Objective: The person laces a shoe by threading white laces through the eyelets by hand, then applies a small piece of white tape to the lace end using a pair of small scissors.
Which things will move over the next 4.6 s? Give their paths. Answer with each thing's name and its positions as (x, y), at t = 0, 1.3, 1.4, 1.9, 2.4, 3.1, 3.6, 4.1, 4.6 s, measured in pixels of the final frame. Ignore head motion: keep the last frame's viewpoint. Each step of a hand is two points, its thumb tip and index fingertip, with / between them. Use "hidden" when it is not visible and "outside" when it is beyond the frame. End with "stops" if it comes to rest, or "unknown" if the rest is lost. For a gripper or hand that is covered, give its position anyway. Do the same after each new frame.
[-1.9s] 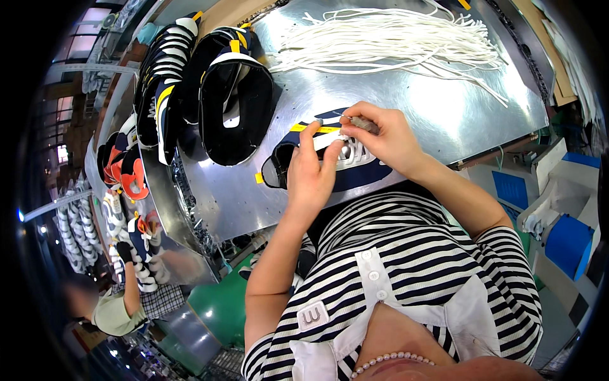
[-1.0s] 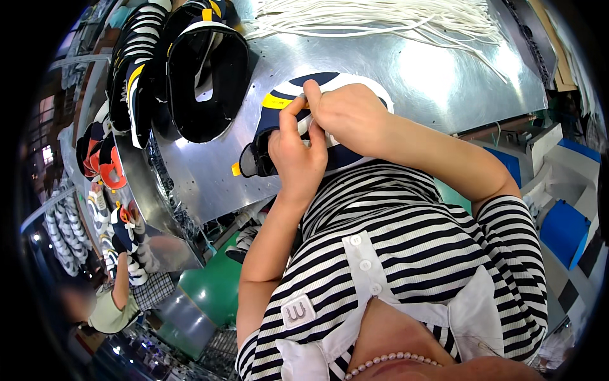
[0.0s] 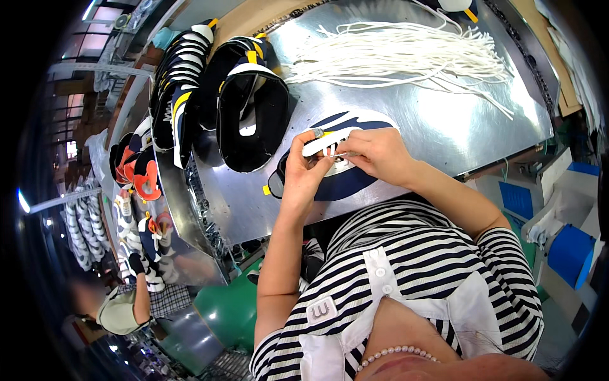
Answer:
navy and white shoe upper: (338, 157) (337, 153) (340, 155) (341, 152) (340, 149) (342, 157) (342, 162) (339, 163) (188, 198)
small lacing awl: (346, 154) (365, 150) (361, 146) (361, 144) (364, 167) (363, 126) (359, 123) (375, 128) (369, 125)
white shoelace: (335, 157) (347, 147) (345, 147) (341, 143) (355, 142) (360, 151) (353, 155) (366, 154) hidden
left hand: (333, 160)/(321, 136) (336, 174)/(327, 163) (340, 173)/(331, 160) (342, 170)/(332, 160) (343, 169)/(336, 159) (351, 183)/(344, 178) (339, 177)/(345, 174) (309, 212)/(293, 200) (214, 188)/(209, 182)
right hand: (349, 160)/(339, 151) (345, 160)/(349, 157) (342, 154)/(346, 152) (341, 150)/(346, 144) (364, 169)/(368, 167) (365, 132)/(364, 126) (362, 127)/(359, 127) (363, 134)/(363, 127) (356, 130)/(354, 129)

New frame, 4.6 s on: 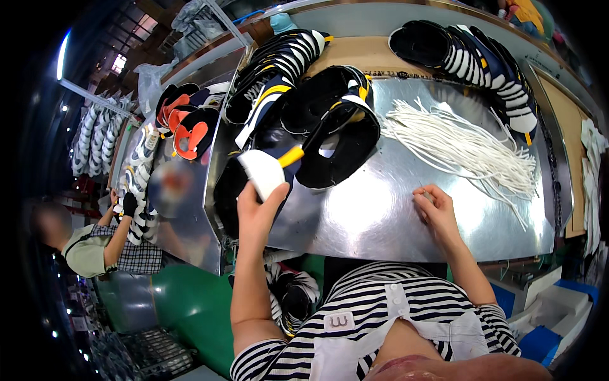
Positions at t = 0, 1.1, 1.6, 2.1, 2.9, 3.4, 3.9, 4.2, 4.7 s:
navy and white shoe upper: (252, 181) (256, 122) stops
navy and white shoe upper: (340, 143) (342, 142) (359, 196) (369, 202) (347, 198) (367, 195) stops
small lacing awl: (425, 197) (429, 172) (447, 166) (416, 142) (398, 185) (408, 201) (402, 205) stops
white shoelace: hidden hidden hidden hidden (385, 172) (392, 194) (392, 211) (392, 214) (370, 225)
left hand: (280, 186)/(272, 178) (325, 124)/(314, 99) (322, 183)/(309, 162) (330, 199)/(329, 179) (364, 174)/(375, 184) (382, 198)/(389, 196) (383, 198)/(382, 187) (385, 203)/(387, 192) (371, 193)/(377, 196)
right hand: (415, 197)/(412, 195) (416, 171)/(419, 166) (435, 161)/(436, 158) (407, 144)/(410, 141) (389, 185)/(388, 186) (394, 203)/(393, 207) (402, 207)/(399, 202) (402, 206)/(403, 200) (414, 192)/(418, 173)

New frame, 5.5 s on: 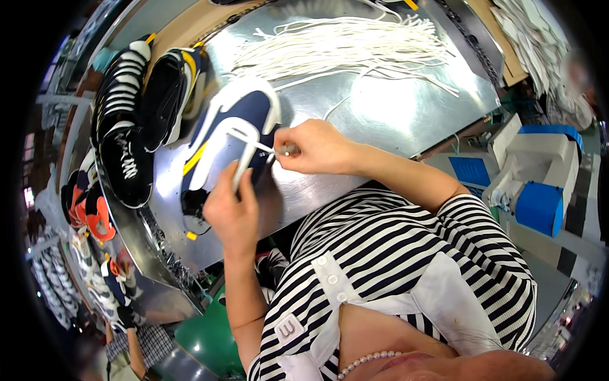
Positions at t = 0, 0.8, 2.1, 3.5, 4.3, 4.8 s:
navy and white shoe upper: (231, 148) (260, 160) (258, 156) (255, 150) (244, 152) (262, 153)
small lacing awl: (288, 150) (294, 116) (286, 97) (308, 141) (352, 88) (323, 104)
white shoelace: (253, 143) (300, 152) (292, 139) (278, 131) (284, 152) (302, 160)
left hand: (245, 171)/(237, 162) (272, 165)/(266, 156) (286, 143)/(275, 145) (281, 138)/(268, 149) (275, 176)/(278, 162) (284, 155)/(286, 157)
right hand: (282, 160)/(285, 152) (275, 125)/(285, 136) (268, 112)/(265, 107) (301, 145)/(302, 140) (335, 99)/(334, 88) (300, 126)/(308, 93)

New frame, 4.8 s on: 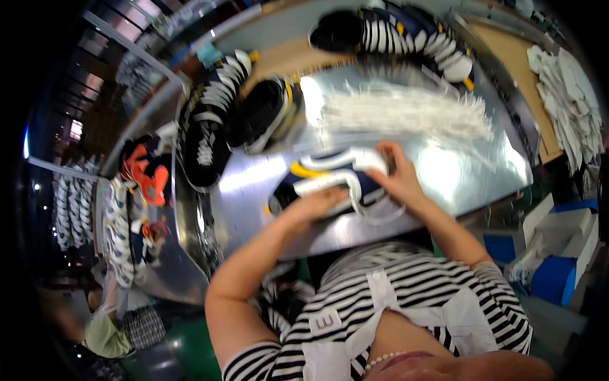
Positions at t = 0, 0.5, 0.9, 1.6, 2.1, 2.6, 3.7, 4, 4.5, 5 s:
navy and white shoe upper: (331, 186) (334, 185) (335, 176) (349, 174) (351, 172) (351, 172) (352, 176) (351, 178) stops
small lacing awl: (387, 160) (391, 162) (389, 162) (411, 146) (385, 147) (377, 154) (381, 171) (379, 170) (376, 169) (371, 169)
white shoelace: (360, 202) (361, 200) (352, 198) (353, 176) (366, 170) (366, 172) (371, 189) stops
left hand: (347, 193)/(347, 197) (342, 187)/(341, 186) (306, 180)/(305, 178) (333, 174)/(331, 167) (353, 166)/(352, 162) (353, 159)/(349, 153) (354, 175)/(353, 173) (354, 179)/(357, 188) (350, 174)/(348, 172) (350, 178)/(346, 171)
right hand: (366, 173)/(378, 149) (370, 169)/(379, 158) (368, 171)/(377, 155) (393, 150)/(400, 138) (380, 152)/(369, 145) (364, 162)/(359, 150) (377, 172)/(378, 171) (371, 172)/(373, 172) (373, 169)/(372, 171) (369, 173)/(369, 169)

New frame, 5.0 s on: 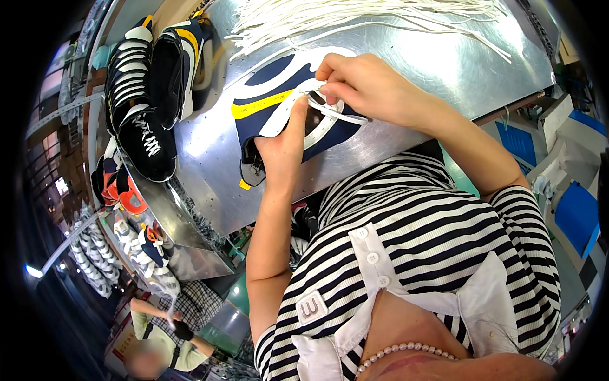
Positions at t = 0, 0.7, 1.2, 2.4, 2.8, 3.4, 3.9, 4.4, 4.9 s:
navy and white shoe upper: (295, 110) (297, 112) (300, 118) (290, 124) (295, 123) (306, 130) (301, 141) (300, 140) (300, 135)
small lacing awl: (329, 82) (299, 66) (302, 57) hidden hidden (329, 123) (316, 97) (337, 116) (311, 124)
white shoelace: (335, 111) (327, 108) (313, 125) (304, 113) (306, 112) (330, 145) (325, 130) (321, 136) (320, 143)
left hand: (304, 102)/(297, 93) (305, 102)/(298, 90) (278, 173)/(268, 168) (309, 134)/(301, 122) (316, 140)/(314, 133) (324, 156)/(321, 156) (319, 143)/(270, 117) (302, 131)/(276, 122) (308, 142)/(275, 119)
right hand: (327, 90)/(328, 82) (304, 72)/(299, 60) (305, 63)/(305, 51) (314, 120)/(314, 103) (318, 121)/(320, 108) (327, 138)/(317, 132) (302, 115)/(295, 108) (326, 122)/(319, 110) (319, 131)/(311, 112)

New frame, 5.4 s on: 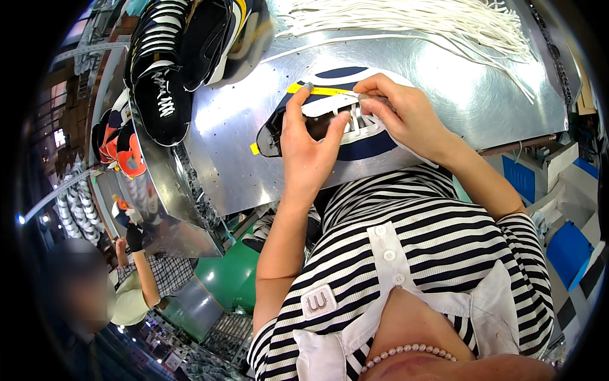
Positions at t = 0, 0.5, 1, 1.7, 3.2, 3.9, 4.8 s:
navy and white shoe upper: (338, 114) (339, 117) (346, 119) (343, 115) (362, 114) stops
small lacing awl: (369, 97) (366, 106) (378, 87) (380, 67) (401, 149) (407, 155) (436, 143)
white shoelace: (360, 119) (361, 125) (371, 122) (371, 110) (398, 119) stops
left hand: (342, 117)/(308, 92) (339, 120)/(311, 98) (334, 120)/(314, 97) (230, 140)/(280, 111) (281, 207)/(343, 119) (318, 214)/(359, 125) (305, 177)/(380, 127)
right hand: (364, 104)/(361, 95) (366, 112)/(363, 101) (386, 93)/(385, 89) (371, 73)/(371, 61) (385, 152)/(380, 137) (396, 160)/(397, 151) (417, 145)/(418, 148)

